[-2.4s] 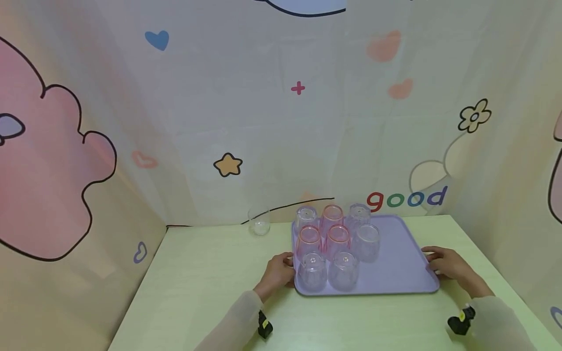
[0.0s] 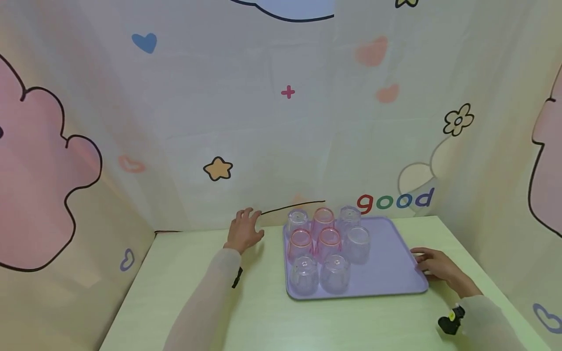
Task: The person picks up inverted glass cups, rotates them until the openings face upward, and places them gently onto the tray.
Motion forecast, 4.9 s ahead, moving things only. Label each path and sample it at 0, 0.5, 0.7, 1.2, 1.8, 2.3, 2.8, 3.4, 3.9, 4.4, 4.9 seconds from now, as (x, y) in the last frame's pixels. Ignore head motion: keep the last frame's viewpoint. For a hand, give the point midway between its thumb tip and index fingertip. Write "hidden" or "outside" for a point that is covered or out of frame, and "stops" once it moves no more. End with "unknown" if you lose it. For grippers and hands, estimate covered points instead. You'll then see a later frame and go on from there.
clear glass cup: (251, 226) (251, 226) (251, 226) (253, 226) (252, 228) (253, 230) (255, 232) (257, 235) (264, 238) (268, 240) (277, 240)
left hand: (267, 218) (268, 218) (267, 219) (267, 223) (267, 226) (265, 226) (263, 224) (263, 227) (268, 229) (272, 231) (278, 231)
right hand: (409, 254) (409, 254) (409, 254) (409, 254) (408, 253) (408, 253) (408, 253) (408, 254) (409, 250) (392, 234) (362, 227)

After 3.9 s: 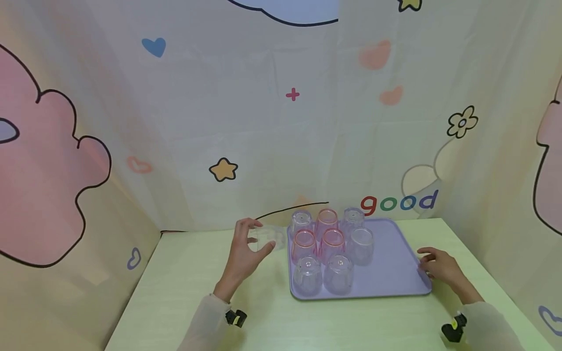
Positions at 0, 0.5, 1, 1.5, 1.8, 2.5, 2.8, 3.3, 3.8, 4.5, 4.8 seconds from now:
clear glass cup: (269, 237) (273, 239) (281, 239) (293, 240) (300, 241) (307, 246) (309, 246) (321, 243) (347, 240) (373, 245) (380, 250)
left hand: (272, 229) (277, 231) (282, 230) (291, 232) (297, 234) (304, 238) (304, 238) (298, 236) (288, 239) (287, 249) (289, 258)
right hand: (412, 252) (396, 235) (366, 228) (338, 234) (322, 238) (312, 243) (315, 243) (331, 239) (352, 235) (372, 240) (376, 244)

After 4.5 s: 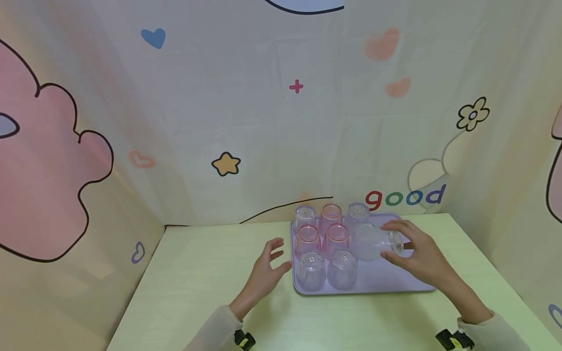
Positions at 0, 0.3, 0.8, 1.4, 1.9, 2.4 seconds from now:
clear glass cup: (378, 242) (385, 247) (388, 255) (379, 263) (375, 265) (373, 266)
left hand: (291, 245) (292, 253) (292, 262) stops
right hand: (377, 236) (381, 240) (382, 246) (374, 253) (371, 254) (367, 254)

